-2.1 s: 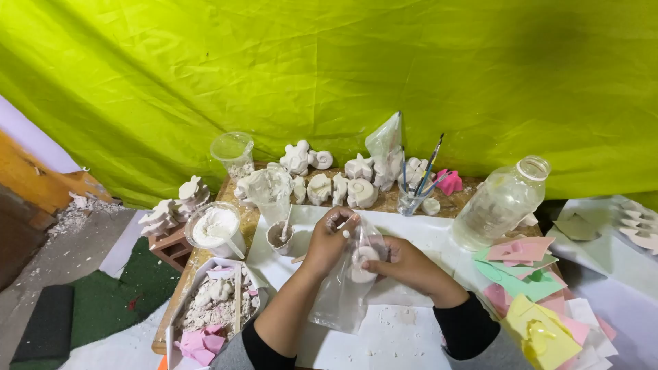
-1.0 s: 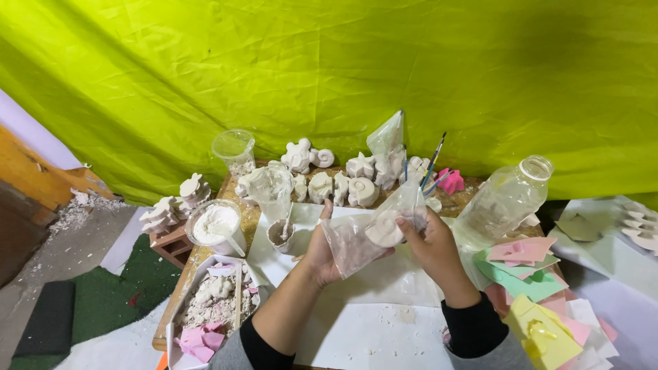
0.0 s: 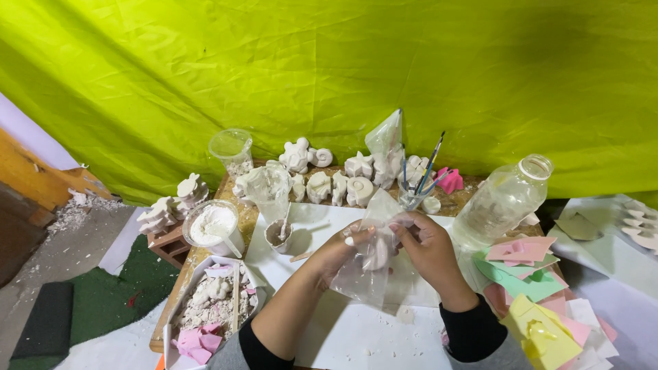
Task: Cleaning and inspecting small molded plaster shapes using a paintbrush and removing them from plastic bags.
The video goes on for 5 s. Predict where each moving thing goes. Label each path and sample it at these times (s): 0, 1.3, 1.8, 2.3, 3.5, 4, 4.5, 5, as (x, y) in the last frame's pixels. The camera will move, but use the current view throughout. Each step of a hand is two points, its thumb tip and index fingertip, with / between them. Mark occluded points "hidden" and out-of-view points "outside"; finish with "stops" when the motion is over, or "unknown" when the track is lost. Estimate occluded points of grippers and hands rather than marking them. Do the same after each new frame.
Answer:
clear plastic bag: (370, 252) (352, 224) (359, 217) (372, 224) (357, 229) (375, 216) (379, 228) (371, 235)
round spiral plaster shape: (376, 250) (365, 231) (377, 218) (387, 220) (361, 248) (370, 239) (375, 252) (370, 256)
left hand: (384, 234)/(389, 232) (351, 212)/(348, 203) (366, 219)/(352, 209) (374, 233)/(369, 219) (357, 229)/(354, 230) (356, 216)/(357, 213) (355, 217)/(360, 218) (367, 224)/(364, 219)
right hand: (393, 225)/(391, 222) (370, 241)/(378, 215) (399, 221)/(409, 212) (388, 218)/(397, 204) (349, 259)/(353, 234) (384, 229)/(381, 219) stops

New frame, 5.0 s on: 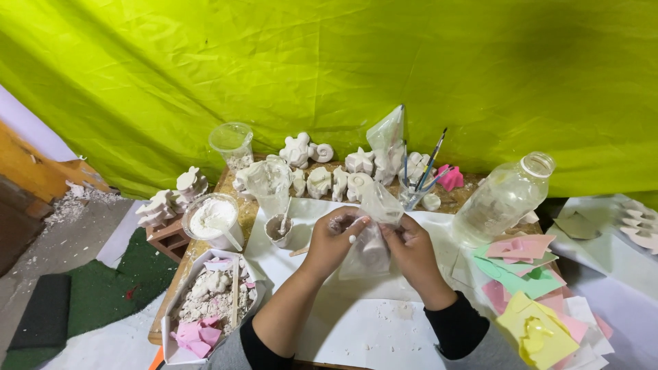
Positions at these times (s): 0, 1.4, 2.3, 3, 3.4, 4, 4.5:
clear plastic bag: (372, 231) (371, 242) (379, 239) (368, 246) (362, 246) (367, 225) (366, 223)
round spiral plaster shape: (371, 252) (369, 254) (358, 257) (358, 258) (357, 258) (355, 251) (355, 250)
thin blue paintbrush: (435, 179) (433, 182) (458, 214) (382, 232) (373, 227) (360, 221) (358, 221)
left hand: (369, 220)/(366, 215) (369, 223)/(371, 218) (367, 224)/(369, 222) (369, 224)/(369, 219) (362, 217)/(362, 212) (352, 209)/(352, 206) (352, 208)/(352, 206)
right hand: (381, 224)/(381, 220) (418, 201)/(426, 178) (498, 212)/(508, 213) (386, 235)/(405, 225) (367, 248)/(371, 230) (410, 195)/(411, 186) (403, 202)/(410, 192)

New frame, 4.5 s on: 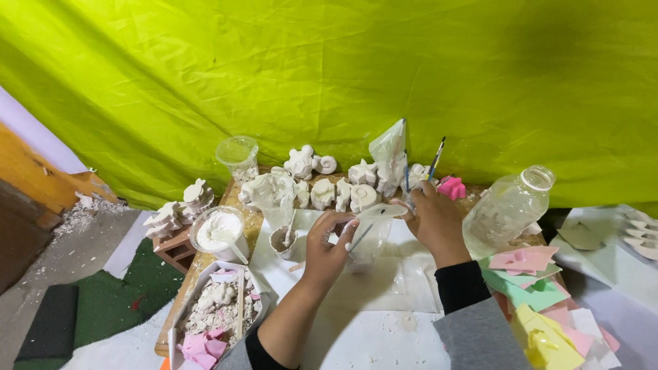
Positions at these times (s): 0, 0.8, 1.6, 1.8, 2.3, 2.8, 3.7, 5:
clear plastic bag: (370, 234) (373, 235) (372, 234) (372, 235) (372, 234) (370, 235) (360, 247) (365, 243)
right hand: (407, 213)/(414, 203) (407, 216)/(409, 211) (412, 216)/(407, 203) (410, 216)/(408, 205) (411, 216)/(411, 212) (413, 202)/(417, 199) (360, 230)/(360, 221) (381, 239)/(375, 227)

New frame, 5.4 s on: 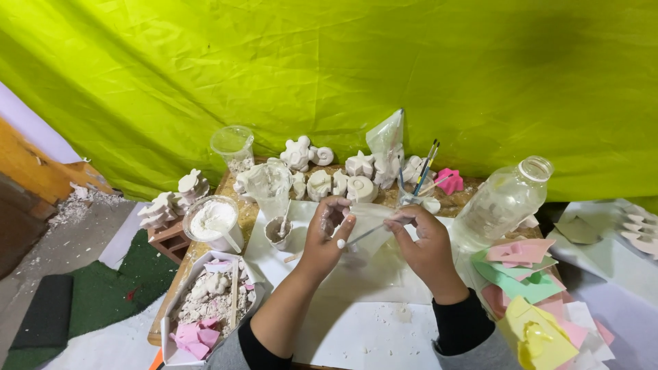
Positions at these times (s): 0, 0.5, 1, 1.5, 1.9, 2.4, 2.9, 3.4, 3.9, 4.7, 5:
clear plastic bag: (366, 234) (367, 235) (371, 236) (367, 236) (369, 239) (368, 237) (365, 244) (372, 243) (368, 239) (362, 257) (368, 243)
left hand: (351, 216)/(348, 208) (352, 216)/(349, 214) (354, 220)/(353, 219) (348, 215)/(350, 212) (361, 221)/(362, 209) (354, 212)/(347, 229) (353, 215)/(344, 211) (357, 223)/(357, 214) (363, 219)/(358, 232) (367, 226)/(361, 216) (380, 255)/(370, 234)
right hand: (388, 222)/(391, 220) (394, 222)/(405, 207) (394, 221)/(391, 224) (388, 225)/(383, 212) (387, 223)/(381, 218) (395, 219)/(388, 212) (388, 225)/(382, 229) (394, 215)/(398, 236) (381, 225)/(383, 207) (359, 265)/(361, 259) (378, 227)/(381, 225)

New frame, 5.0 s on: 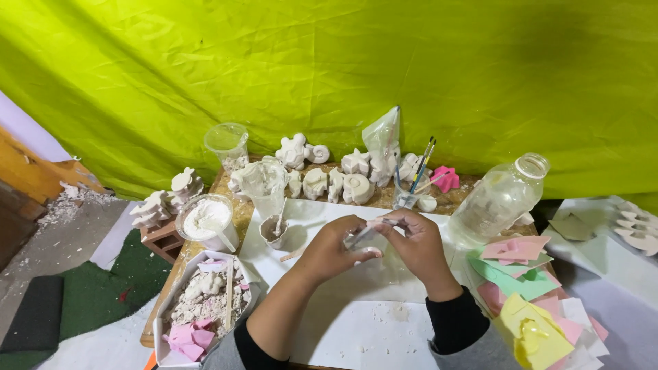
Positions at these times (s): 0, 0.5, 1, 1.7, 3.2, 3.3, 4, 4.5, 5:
clear plastic bag: (365, 243) (372, 232) (361, 131) (339, 133) (332, 139) stops
round spiral plaster shape: (360, 258) (365, 251) (358, 156) (337, 153) stops
thin blue paintbrush: (360, 235) (367, 220) (357, 115) (334, 120) (327, 142) stops
ridged plaster shape: (315, 181) (315, 181) (315, 181) (315, 181) (323, 178) (322, 178) (392, 202) (387, 204) (238, 264)
left hand: (377, 255)/(367, 233) (370, 229)/(367, 224) (358, 128)/(353, 130) (333, 131)/(328, 132) (333, 197)/(312, 167) (331, 196)/(314, 168) (398, 226)/(403, 197) (394, 228)/(395, 199) (253, 293)/(248, 260)
right hand: (376, 226)/(379, 224) (393, 211)/(394, 202) (397, 211)/(394, 203) (389, 215)/(386, 207) (369, 225)/(364, 220) (369, 225)/(364, 220) (406, 205)/(404, 194) (416, 202)/(405, 191) (407, 203)/(397, 191)

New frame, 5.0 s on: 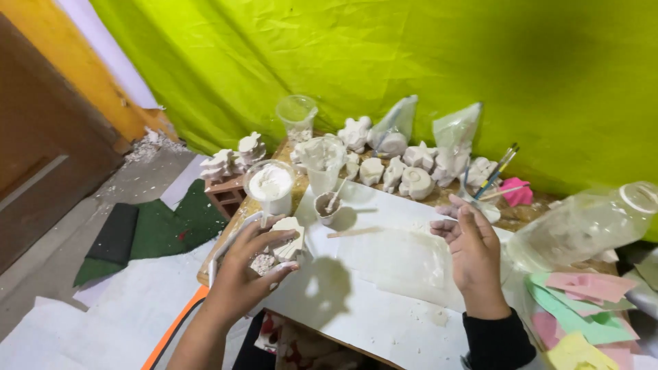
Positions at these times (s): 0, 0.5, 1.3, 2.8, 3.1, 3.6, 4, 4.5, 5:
ridged plaster shape: (287, 237) (247, 260) (245, 261) (467, 224) (464, 230) (436, 248) (459, 246) (450, 249) (431, 243)
clear plastic bag: (401, 262) (401, 262) (401, 262) (401, 262) (409, 263) (401, 250) (416, 234) (393, 224) (383, 214)
left hand: (295, 268)/(296, 235) (256, 281)/(253, 238) (251, 287)/(262, 269) (401, 254)/(403, 225) (397, 247)/(401, 240) (405, 230)/(409, 228) (400, 225)/(403, 209) (385, 210)/(390, 191) (375, 198)/(369, 194)
right hand: (464, 210)/(453, 196) (457, 219)/(456, 210) (441, 217)/(439, 208) (492, 208)/(465, 209) (489, 207)/(453, 215) (416, 234)/(415, 229) (450, 222)/(444, 217) (445, 215)/(438, 223) (436, 216)/(423, 219)

